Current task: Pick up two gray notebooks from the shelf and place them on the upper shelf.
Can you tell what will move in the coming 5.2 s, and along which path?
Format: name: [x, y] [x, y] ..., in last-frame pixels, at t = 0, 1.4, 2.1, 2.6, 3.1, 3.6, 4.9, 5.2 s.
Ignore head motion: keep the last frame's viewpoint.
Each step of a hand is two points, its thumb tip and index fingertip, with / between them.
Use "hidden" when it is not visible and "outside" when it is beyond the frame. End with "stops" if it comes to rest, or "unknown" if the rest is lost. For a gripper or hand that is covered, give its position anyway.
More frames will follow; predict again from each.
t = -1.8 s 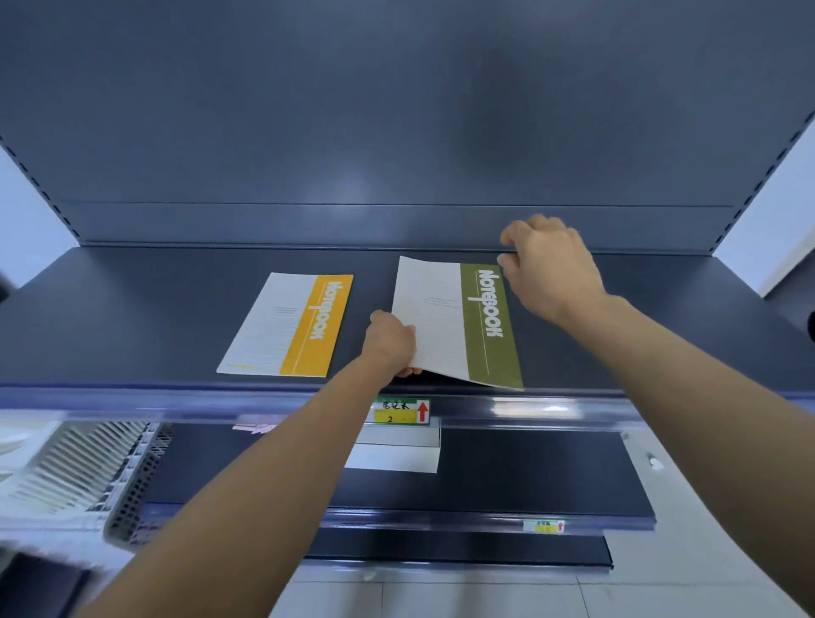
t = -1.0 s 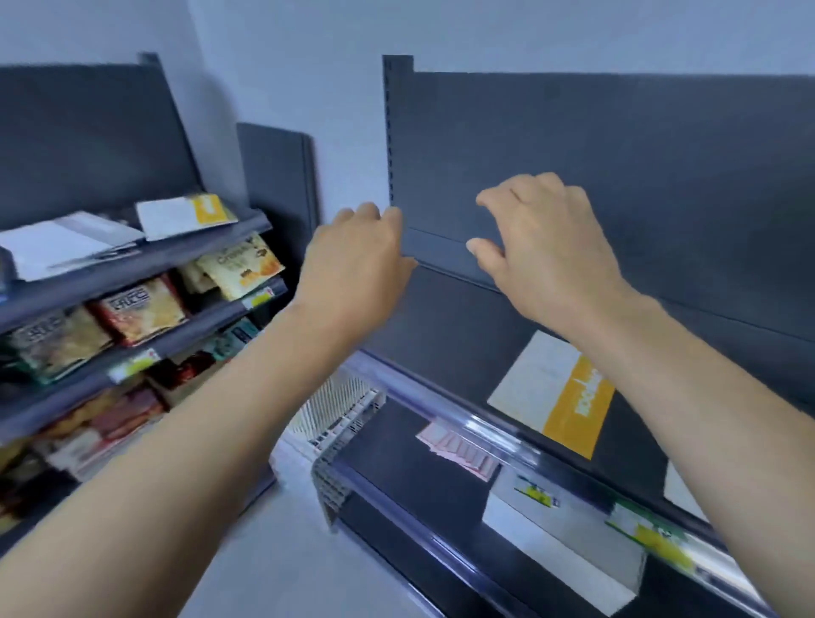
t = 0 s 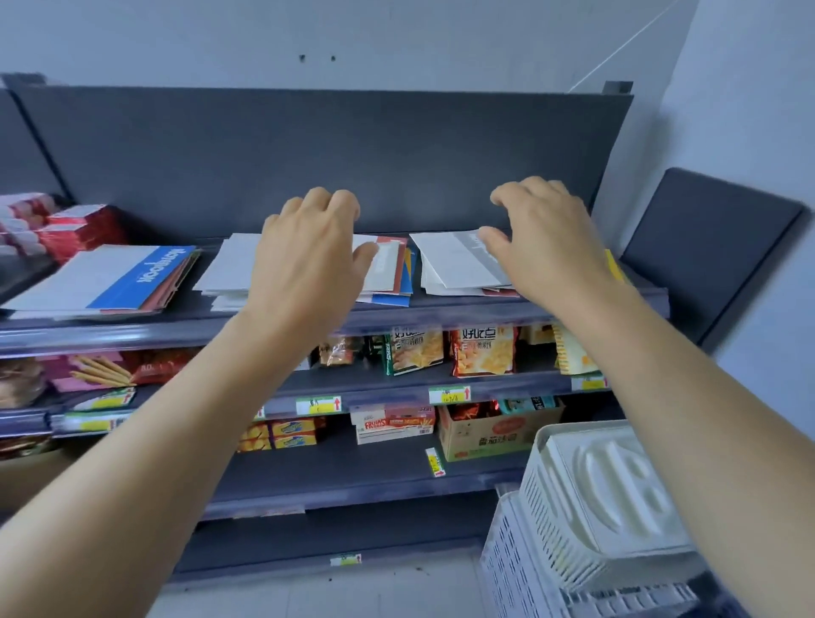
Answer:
small gray-striped notebook: [372, 264] [372, 264] [362, 260] [373, 209] [537, 223] outside hidden hidden
large gray-striped notebook: [458, 259] [467, 228] [438, 189] [460, 195] [659, 238] outside hidden hidden
left hand: [369, 233]/[347, 211] [357, 270]/[336, 270] [355, 271]/[321, 256] [343, 210]/[341, 215] [490, 220]/[487, 233] [735, 294]/[720, 311] outside unknown
right hand: [486, 220]/[499, 199] [505, 229]/[505, 222] [483, 199]/[483, 192] [509, 212]/[511, 205] [733, 286]/[733, 281] outside unknown

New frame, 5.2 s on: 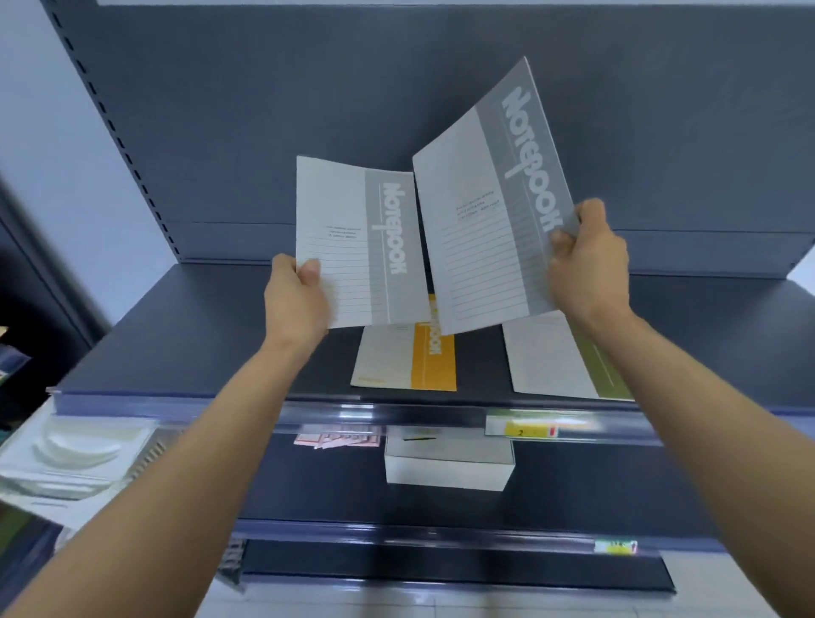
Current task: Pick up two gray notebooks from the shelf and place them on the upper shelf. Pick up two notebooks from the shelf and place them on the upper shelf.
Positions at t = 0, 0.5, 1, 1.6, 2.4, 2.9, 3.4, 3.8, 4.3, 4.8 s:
small gray-striped notebook: [362, 245] [412, 303] [408, 337] [334, 334] [326, 337] stops
large gray-striped notebook: [492, 206] [567, 296] [567, 334] [552, 315] stops
left hand: [306, 256]/[310, 273] [369, 306]/[367, 317] [373, 326]/[359, 334] [290, 329]/[282, 335] [281, 335]/[263, 335] outside unknown
right hand: [569, 230]/[571, 225] [626, 310]/[629, 304] [630, 354]/[641, 345] [504, 298]/[504, 291] [368, 246]/[373, 236] [56, 183]/[73, 146] outside outside outside outside

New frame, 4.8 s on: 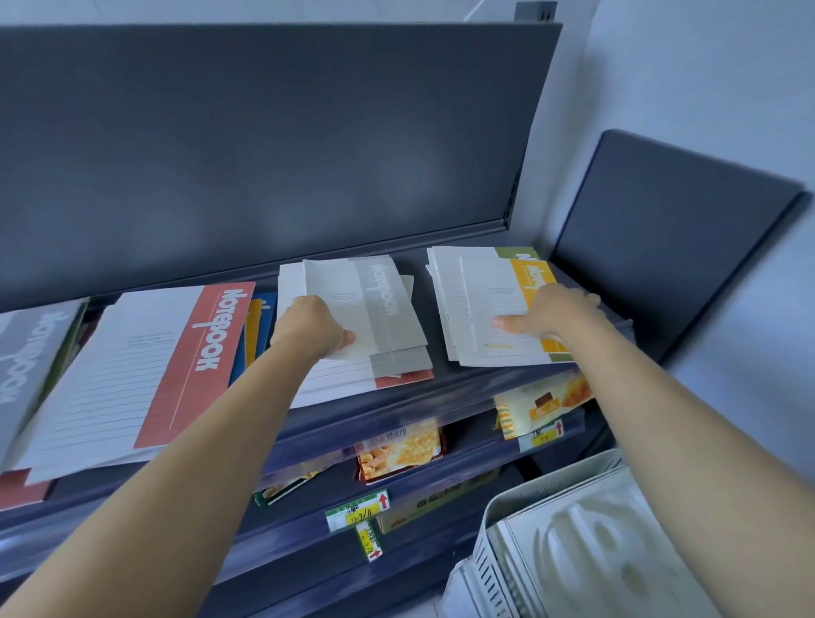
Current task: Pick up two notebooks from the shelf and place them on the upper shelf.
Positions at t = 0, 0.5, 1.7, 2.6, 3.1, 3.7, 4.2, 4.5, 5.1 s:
small gray-striped notebook: [364, 306] [362, 265] [641, 425] hidden hidden hidden hidden hidden hidden
small yellow-striped notebook: [513, 305] [525, 303] outside hidden hidden hidden hidden hidden hidden
left hand: [346, 331]/[326, 329] [318, 296]/[313, 289] [509, 440]/[519, 431] unknown
right hand: [485, 322]/[540, 308] [529, 315]/[576, 295] outside unknown

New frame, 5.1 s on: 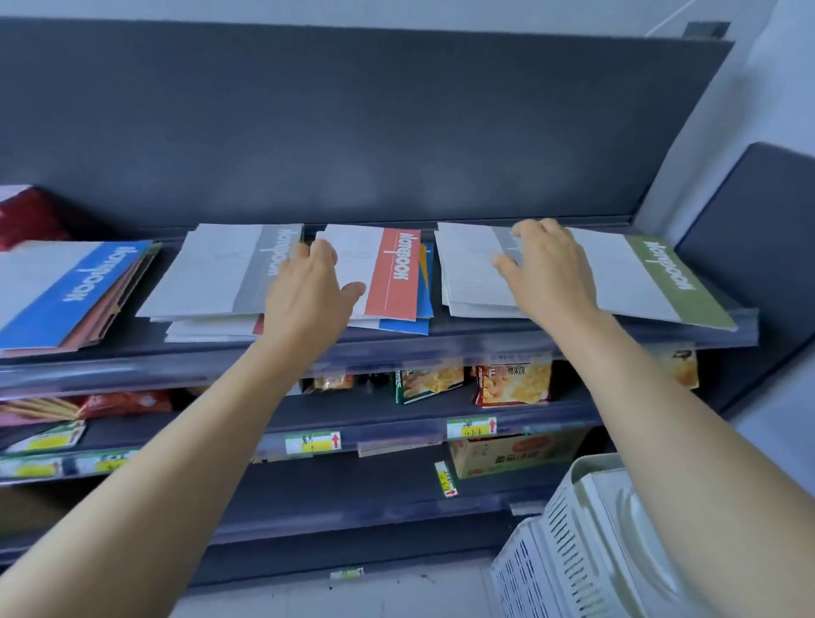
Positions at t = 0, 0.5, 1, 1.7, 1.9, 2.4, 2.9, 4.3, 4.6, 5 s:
red-striped notebook: [369, 271] [369, 271] [370, 273] [383, 206] [436, 205] [754, 328] hidden hidden hidden hidden
large gray-striped notebook: [484, 265] [484, 265] [500, 258] [513, 175] [596, 192] outside hidden hidden hidden hidden
left hand: [357, 278]/[330, 260] [371, 282]/[319, 291] [374, 286]/[318, 286] [319, 219]/[316, 216] [365, 220]/[363, 218] [618, 318]/[618, 311] outside unknown
right hand: [498, 251]/[520, 235] [492, 277]/[529, 257] [543, 263]/[543, 257] [594, 191]/[586, 184] [696, 231]/[690, 218] outside unknown

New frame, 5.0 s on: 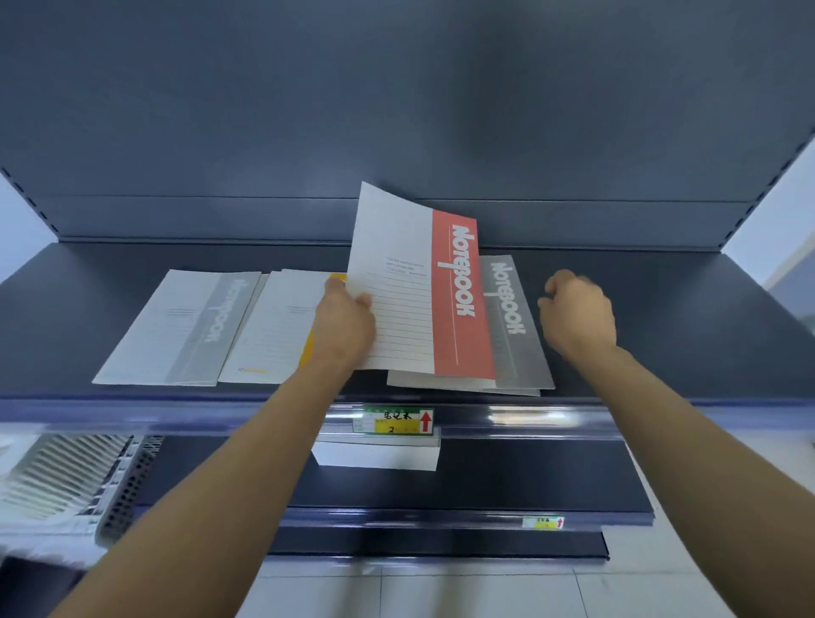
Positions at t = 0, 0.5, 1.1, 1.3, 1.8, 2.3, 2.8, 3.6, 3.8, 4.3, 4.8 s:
red-striped notebook: [418, 288] [468, 319] hidden hidden hidden hidden hidden hidden hidden hidden hidden
left hand: [359, 293]/[348, 291] [417, 318]/[388, 298] outside unknown
right hand: [554, 300]/[556, 296] [508, 227]/[511, 201] outside unknown

